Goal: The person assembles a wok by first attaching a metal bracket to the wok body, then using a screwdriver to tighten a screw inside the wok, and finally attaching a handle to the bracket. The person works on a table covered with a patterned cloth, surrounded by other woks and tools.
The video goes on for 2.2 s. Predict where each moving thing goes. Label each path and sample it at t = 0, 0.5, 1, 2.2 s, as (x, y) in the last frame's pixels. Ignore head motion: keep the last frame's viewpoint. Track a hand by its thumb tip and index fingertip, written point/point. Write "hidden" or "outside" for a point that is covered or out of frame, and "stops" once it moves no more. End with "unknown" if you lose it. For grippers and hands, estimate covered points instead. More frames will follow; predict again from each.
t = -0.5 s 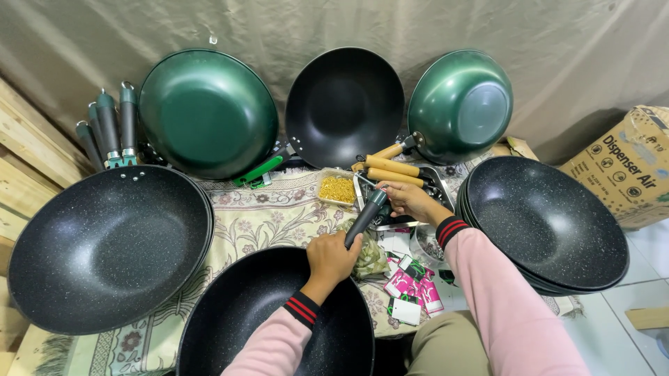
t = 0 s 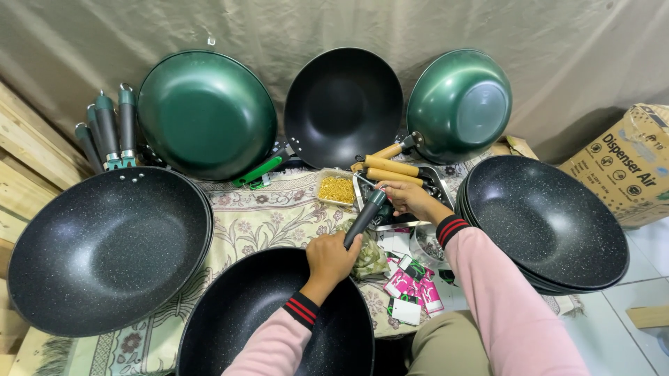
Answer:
black speckled wok with dark handle: (276, 319) (276, 319) (277, 320) (293, 294)
left hand: (359, 235)/(343, 251) (361, 238)/(342, 250) (362, 237)/(343, 249) (330, 195)/(329, 197)
right hand: (384, 188)/(377, 183) (383, 189)/(377, 182) (382, 189)/(377, 184) (340, 189)/(342, 190)

